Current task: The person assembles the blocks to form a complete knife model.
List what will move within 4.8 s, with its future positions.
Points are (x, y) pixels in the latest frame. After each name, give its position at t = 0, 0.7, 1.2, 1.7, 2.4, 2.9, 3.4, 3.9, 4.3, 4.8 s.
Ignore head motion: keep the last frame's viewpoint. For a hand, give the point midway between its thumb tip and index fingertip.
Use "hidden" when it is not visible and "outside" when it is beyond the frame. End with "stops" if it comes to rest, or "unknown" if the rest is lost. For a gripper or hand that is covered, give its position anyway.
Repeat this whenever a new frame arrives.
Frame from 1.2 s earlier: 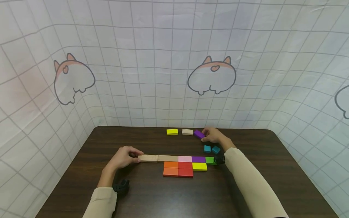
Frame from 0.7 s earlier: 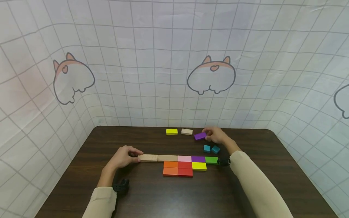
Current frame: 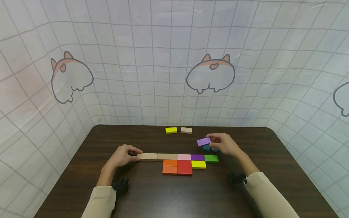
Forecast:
purple rectangular block: (204, 142) (212, 160) (211, 173) (209, 173) (206, 172) (202, 171) (199, 171) stops
right hand: (206, 140) (214, 158) (213, 169) (212, 170) (210, 169) (206, 169) (204, 168) (203, 168) (201, 156) (193, 133)

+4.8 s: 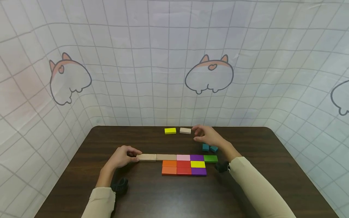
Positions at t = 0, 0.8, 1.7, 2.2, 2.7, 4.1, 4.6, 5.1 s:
short natural wood block: (185, 131) (185, 131) (187, 135) (192, 142) (197, 164) (177, 180) (175, 180) (171, 179)
right hand: (192, 134) (187, 130) (188, 135) (193, 142) (198, 163) (181, 179) (178, 178) (174, 176)

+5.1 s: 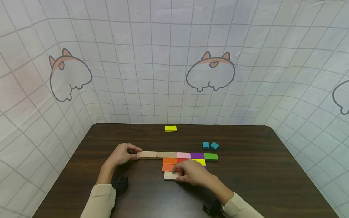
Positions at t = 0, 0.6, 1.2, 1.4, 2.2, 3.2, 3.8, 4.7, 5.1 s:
yellow rectangular block: (171, 128) (171, 128) (171, 128) (171, 128) (171, 128) (171, 130) (175, 132) (191, 149) (196, 162)
right hand: (175, 174) (172, 174) (174, 169) (177, 157) (178, 132) (173, 129) (178, 131) (193, 149) (197, 161)

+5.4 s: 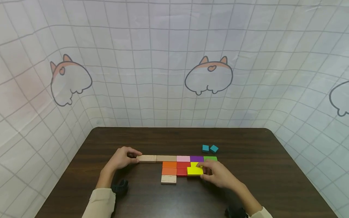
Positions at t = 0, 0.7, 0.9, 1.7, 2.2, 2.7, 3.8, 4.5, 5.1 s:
yellow rectangular block: (195, 171) (192, 181) (192, 181) (191, 182) (190, 181) (186, 180) stops
right hand: (197, 170) (194, 177) (194, 178) (193, 181) (192, 179) (189, 179) (188, 177) (210, 147) (212, 146)

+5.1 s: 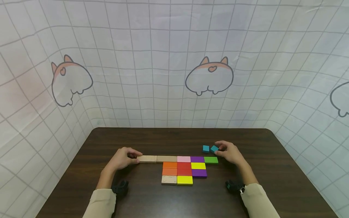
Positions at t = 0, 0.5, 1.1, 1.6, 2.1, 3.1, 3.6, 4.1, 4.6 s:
small teal square block: (215, 149) (217, 151) (219, 149) (220, 148) (216, 162) (212, 167) stops
right hand: (213, 146) (215, 149) (218, 148) (219, 148) (216, 160) (210, 165) stops

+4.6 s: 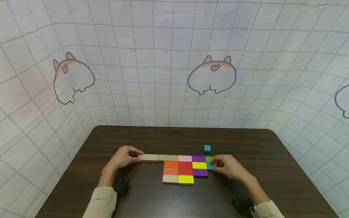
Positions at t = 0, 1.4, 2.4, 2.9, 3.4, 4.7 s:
small teal square block: (207, 148) (207, 148) (215, 154) (209, 174) (202, 181) (198, 180)
right hand: (210, 164) (207, 147) (215, 152) (208, 171) (202, 179) (199, 179)

